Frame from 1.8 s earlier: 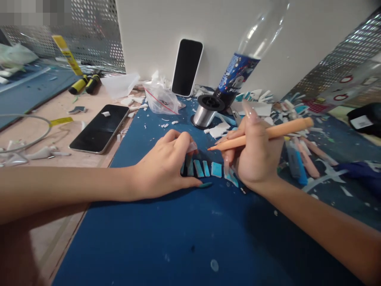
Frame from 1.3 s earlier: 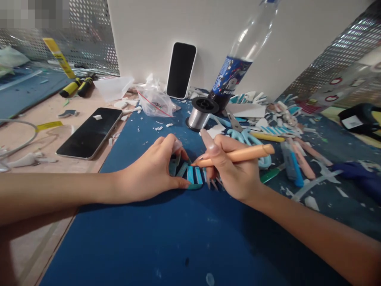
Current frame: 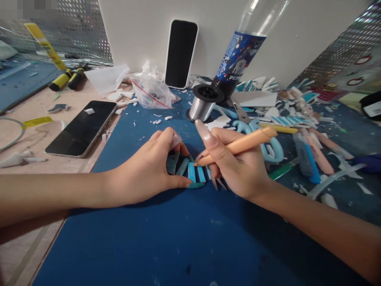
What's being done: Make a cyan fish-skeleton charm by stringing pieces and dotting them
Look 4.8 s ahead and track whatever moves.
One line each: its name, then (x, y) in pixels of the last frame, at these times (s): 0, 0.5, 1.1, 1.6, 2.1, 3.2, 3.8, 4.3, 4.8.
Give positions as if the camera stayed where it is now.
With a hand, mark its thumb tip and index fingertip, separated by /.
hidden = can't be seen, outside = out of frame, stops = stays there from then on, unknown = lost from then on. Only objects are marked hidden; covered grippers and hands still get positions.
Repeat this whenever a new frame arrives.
orange marker pen: (237, 147) (237, 150) (240, 150) (239, 154) (244, 152) (247, 157) (248, 157) (244, 160) (241, 163)
right hand: (206, 135)/(213, 167) (204, 139)/(211, 170) (208, 137)/(215, 171) (204, 144)/(221, 173) (209, 140)/(220, 172) (206, 144)/(224, 175) (209, 141)/(219, 174) (205, 148)/(216, 177) (198, 154)/(213, 183)

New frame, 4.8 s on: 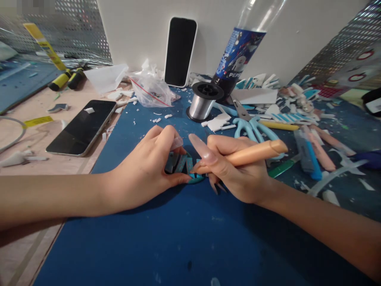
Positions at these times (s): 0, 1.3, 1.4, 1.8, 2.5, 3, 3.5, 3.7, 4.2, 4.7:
orange marker pen: (240, 158) (261, 148) (266, 138) (272, 136) (238, 149) (247, 145) stops
cyan fish-skeleton charm: (189, 165) (191, 167) (190, 167) (188, 169) (180, 165) stops
left hand: (185, 172)/(173, 156) (185, 173)/(177, 157) (185, 175)/(177, 160) (184, 180)/(176, 158) (181, 171)/(173, 156) (184, 175)/(175, 151) (180, 176)/(175, 153) (177, 179)/(175, 155) stops
right hand: (198, 150)/(214, 179) (223, 130)/(221, 164) (236, 118)/(224, 151) (244, 113)/(224, 145) (205, 138)/(208, 164) (216, 133)/(205, 151) (217, 131)/(204, 145) (221, 130)/(204, 140) (223, 131)/(204, 144) (224, 133)/(206, 150)

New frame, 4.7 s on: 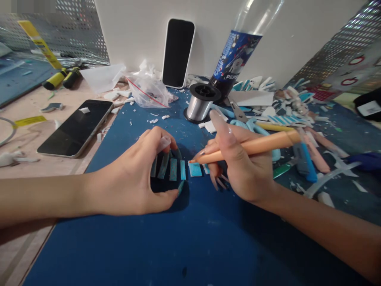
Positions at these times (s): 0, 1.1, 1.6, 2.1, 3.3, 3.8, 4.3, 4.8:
orange marker pen: (245, 148) (230, 149) (232, 149) (233, 150) (234, 153) (235, 154) (237, 155) (236, 158)
right hand: (221, 134)/(203, 151) (200, 138)/(201, 164) (203, 137)/(204, 166) (202, 139)/(206, 167) (200, 143)/(206, 170) (200, 143)/(212, 172) (200, 146)/(216, 174) (198, 147)/(216, 177)

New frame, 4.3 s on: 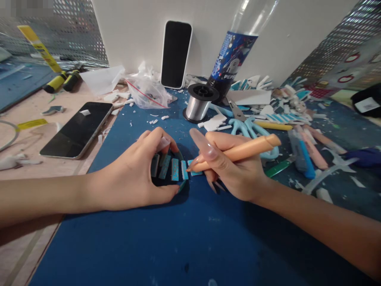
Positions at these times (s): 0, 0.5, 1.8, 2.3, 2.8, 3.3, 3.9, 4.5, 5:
orange marker pen: (235, 153) (233, 156) (235, 157) (235, 160) (250, 142) (264, 134) (244, 153) (241, 152) (234, 153)
cyan fish-skeleton charm: (175, 169) (175, 169) (175, 169) (176, 169) (174, 169) (173, 174) stops
left hand: (175, 182)/(170, 155) (175, 182)/(172, 156) (175, 183)/(171, 157) (176, 181)/(175, 153) (175, 184)/(171, 156) (182, 186)/(170, 160) (180, 186)/(170, 160) (179, 182)/(171, 160) (178, 184)/(168, 159)
right hand: (199, 145)/(215, 172) (196, 146)/(215, 175) (198, 148)/(215, 178) (194, 155)/(221, 180) (227, 126)/(211, 149) (246, 102)/(220, 132) (213, 142)/(214, 169) (212, 141)/(208, 167) (206, 149)/(210, 174)

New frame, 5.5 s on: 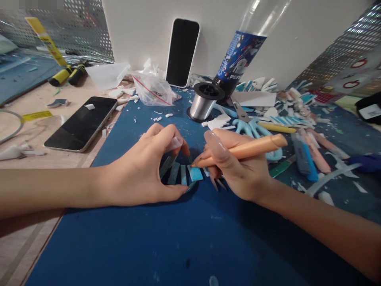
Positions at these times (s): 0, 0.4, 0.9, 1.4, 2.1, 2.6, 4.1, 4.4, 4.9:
orange marker pen: (240, 152) (248, 151) (250, 154) (244, 155) (251, 153) (251, 157) (250, 162) (249, 162) (252, 160)
right hand: (207, 145)/(209, 169) (215, 141)/(210, 168) (212, 145)/(210, 170) (205, 148)/(221, 183) (216, 142)/(206, 171) (212, 148)/(211, 175) (209, 153)/(213, 181) (206, 154)/(215, 181) (210, 148)/(207, 179)

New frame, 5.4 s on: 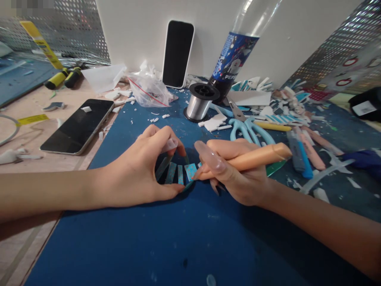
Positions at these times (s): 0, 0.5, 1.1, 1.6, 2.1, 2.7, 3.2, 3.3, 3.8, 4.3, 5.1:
orange marker pen: (243, 162) (248, 161) (250, 152) (241, 151) (260, 141) (338, 123) (297, 178) (302, 177) (242, 172) (260, 181) (287, 146)
cyan fish-skeleton charm: (173, 173) (173, 173) (172, 173) (173, 173) (172, 174) (168, 180) (178, 185) (174, 194) (164, 171) (187, 158) (198, 154)
left hand: (178, 180)/(178, 157) (177, 178)/(169, 157) (179, 179)/(170, 156) (176, 178)/(168, 157) (177, 181)/(169, 156) (178, 197)/(177, 167) (180, 186)/(178, 187) (175, 189)/(176, 198) (175, 246)/(165, 227) (185, 199)/(174, 177) (160, 233)/(164, 226)
right hand: (201, 156)/(209, 183) (208, 153)/(201, 179) (216, 139)/(213, 169) (209, 141)/(205, 169) (237, 122)/(221, 153) (317, 79)/(269, 135) (258, 155)/(239, 177) (263, 154)/(241, 176) (213, 166)/(205, 164) (225, 164)/(214, 165) (246, 149)/(228, 152)

